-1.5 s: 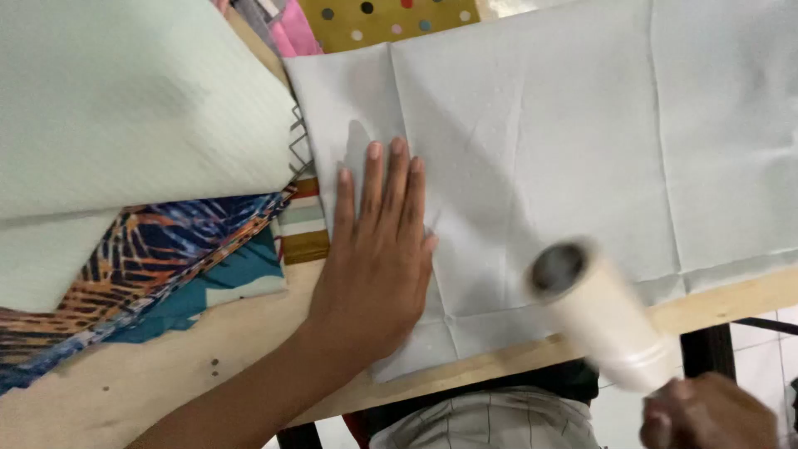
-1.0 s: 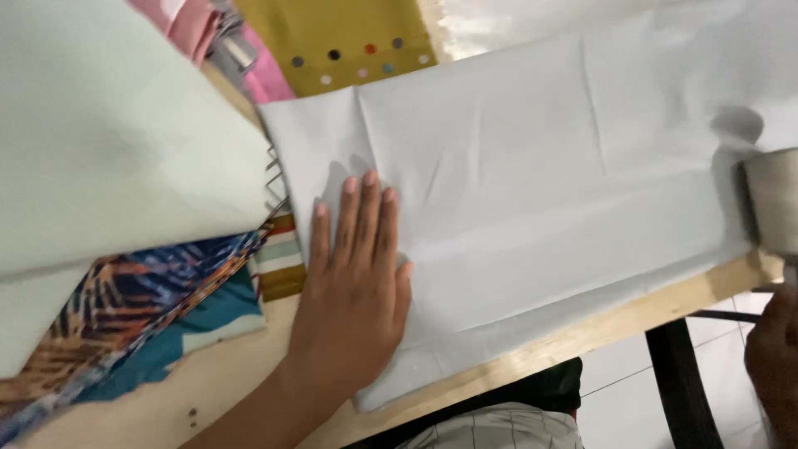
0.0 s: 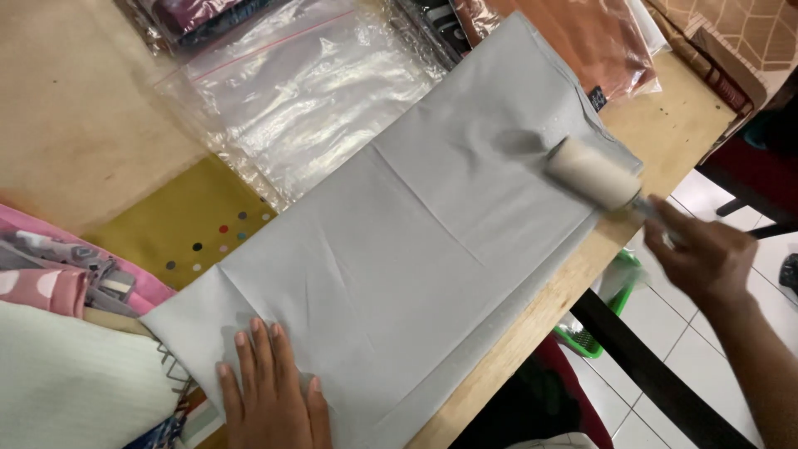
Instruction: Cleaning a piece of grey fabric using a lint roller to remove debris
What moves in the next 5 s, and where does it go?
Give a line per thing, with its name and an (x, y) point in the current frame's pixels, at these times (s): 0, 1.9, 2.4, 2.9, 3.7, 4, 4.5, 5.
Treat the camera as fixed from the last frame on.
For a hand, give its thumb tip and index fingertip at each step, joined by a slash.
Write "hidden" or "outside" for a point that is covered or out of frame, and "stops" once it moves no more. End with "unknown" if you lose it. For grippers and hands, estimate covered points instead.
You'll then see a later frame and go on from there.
lint roller: (596, 175) (512, 53) (498, 65) (537, 9) (480, 77) outside outside (490, 74)
right hand: (654, 219)/(656, 200) (577, 93)/(582, 73) (579, 93)/(591, 81) (589, 77)/(598, 77) (566, 109)/(573, 92) (611, 72)/(605, 82) (616, 73)/(624, 76) (563, 114)/(571, 98)

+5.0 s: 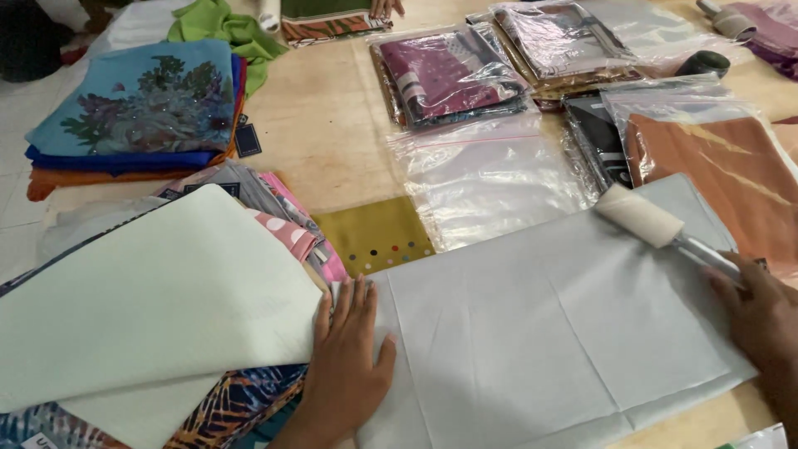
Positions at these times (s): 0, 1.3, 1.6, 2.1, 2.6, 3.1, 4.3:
lint roller: (641, 217) (573, 233) (544, 254) (569, 241) (554, 242) (562, 248) (540, 249)
right hand: (710, 273)/(722, 263) (628, 292)/(655, 327) (607, 339)/(617, 350) (615, 331)/(622, 344) (603, 342)/(603, 332) (617, 342)/(625, 330) (614, 335)/(615, 328)

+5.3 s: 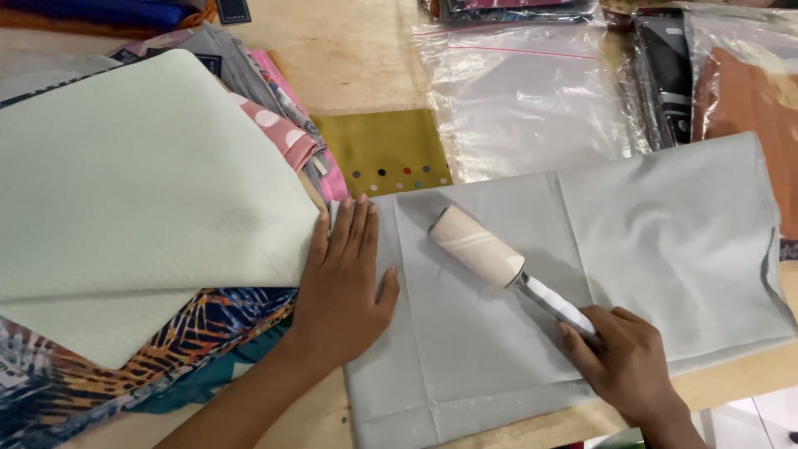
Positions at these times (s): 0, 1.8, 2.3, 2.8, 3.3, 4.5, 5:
lint roller: (478, 248) (587, 326) outside (609, 336) outside (539, 341) (678, 259)
left hand: (394, 269)/(374, 205) (433, 363)/(456, 290) (441, 359)/(455, 277) (440, 355)/(443, 271) (447, 367)/(445, 272) (451, 395)/(450, 269) (408, 262)/(427, 211)
right hand: (565, 327)/(579, 334) (695, 435)/(690, 439) outside outside outside/(796, 435) (641, 447)/(635, 430) (737, 397)/(710, 387)

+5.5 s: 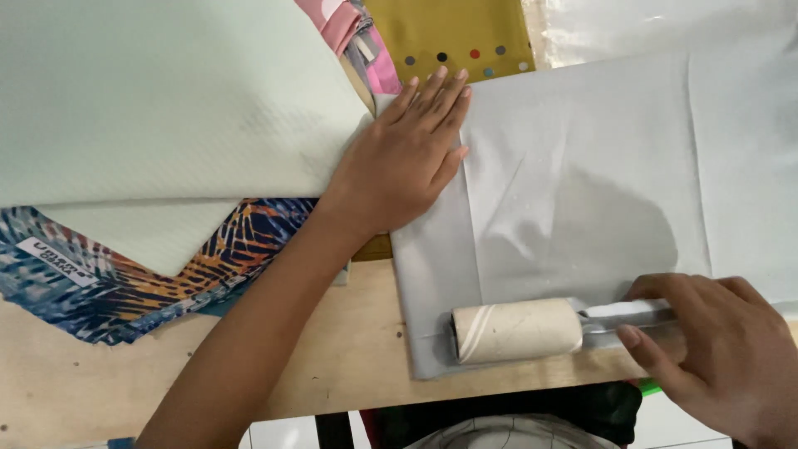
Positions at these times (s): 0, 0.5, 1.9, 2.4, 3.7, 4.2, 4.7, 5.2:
lint roller: (519, 331) (455, 319) (698, 148) outside hidden outside stops
grey fabric: (636, 200) (636, 200) (636, 200) (636, 200) (698, 238) (542, 241) (751, 235) (648, 195)
left hand: (467, 150)/(470, 91) (471, 148)/(474, 89) (544, 248)/(587, 198) (531, 244)/(573, 195) (449, 321)/(410, 284) unknown
right hand: (629, 325)/(640, 305) (597, 267)/(619, 316) outside/(797, 246) (553, 24)/outside (489, 63)/(446, 78) outside outside outside

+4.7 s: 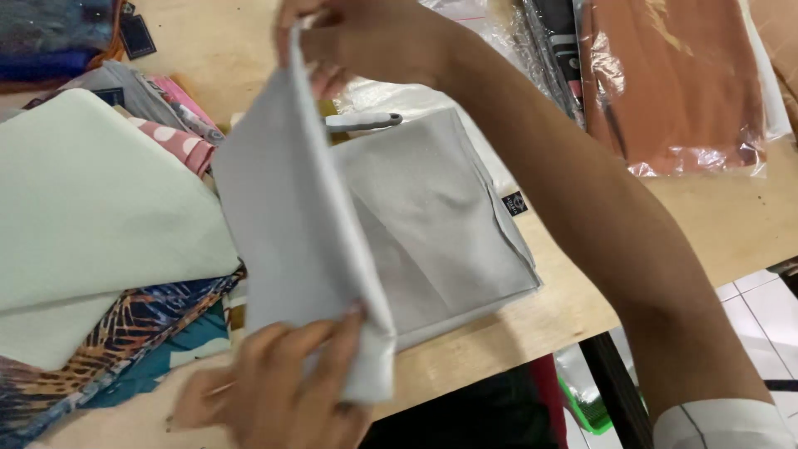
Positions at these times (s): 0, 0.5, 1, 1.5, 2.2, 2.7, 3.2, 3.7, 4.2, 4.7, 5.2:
lint roller: (329, 125) (329, 125) (329, 125) (200, 121) (296, 153) (264, 168) (424, 99) (330, 197) (422, 187) (531, 208) (546, 238)
grey fabric: (362, 237) (400, 232) (405, 217) (398, 229) stops
left hand: (341, 382)/(354, 313) (512, 269)/(520, 293) (516, 269)/(512, 224) (437, 288)/(451, 257) (311, 213)/(262, 167) (311, 215)/(266, 170) (308, 214)/(258, 169) (320, 227)/(293, 181) (327, 249)/(291, 197) (352, 267)/(308, 214) (378, 288)/(343, 226)
right hand: (304, 45)/(291, 68) (457, 84)/(429, 101) (448, 117)/(439, 100) (322, 128)/(326, 117) (405, 214)/(407, 186) (394, 235)/(387, 189) (503, 143)/(516, 114) (426, 251)/(425, 216) (496, 270)/(505, 229) (582, 282)/(593, 256) (594, 306)/(598, 290)

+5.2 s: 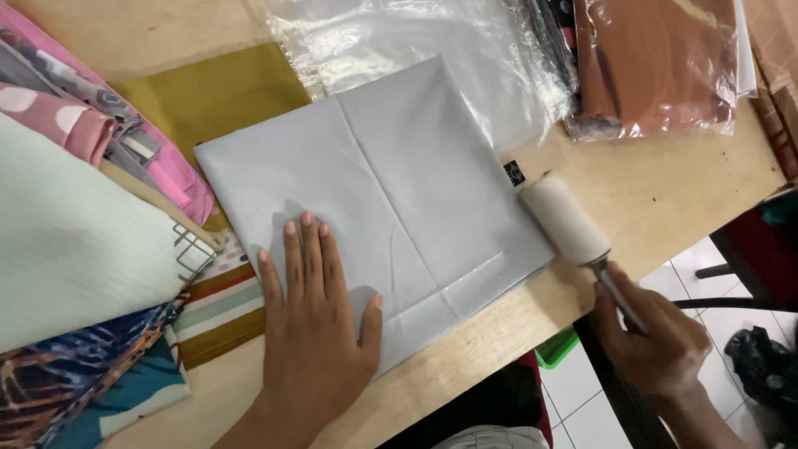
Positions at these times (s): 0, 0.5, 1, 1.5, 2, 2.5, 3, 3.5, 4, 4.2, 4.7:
lint roller: (566, 221) (531, 249) (579, 186) (557, 161) (527, 175) (343, 137) (347, 143) (392, 73) (457, 12) (331, 152) (407, 58)
left hand: (377, 298)/(325, 226) (377, 300)/(328, 226) (380, 307)/(328, 234) (386, 302)/(328, 233) (386, 301)/(327, 230) (313, 201)/(236, 148) (309, 192)/(231, 131) (309, 192)/(229, 131) (308, 192)/(228, 133) (308, 197)/(224, 135) (306, 193)/(219, 134)
right hand: (604, 285)/(613, 271) (571, 318)/(579, 301) (612, 258)/(626, 236) (592, 234)/(605, 202) (583, 233)/(585, 206) (423, 188)/(407, 158) (432, 204)/(417, 156) (456, 155)/(452, 113) (499, 97)/(508, 61) (421, 195)/(402, 159) (473, 128)/(469, 95)

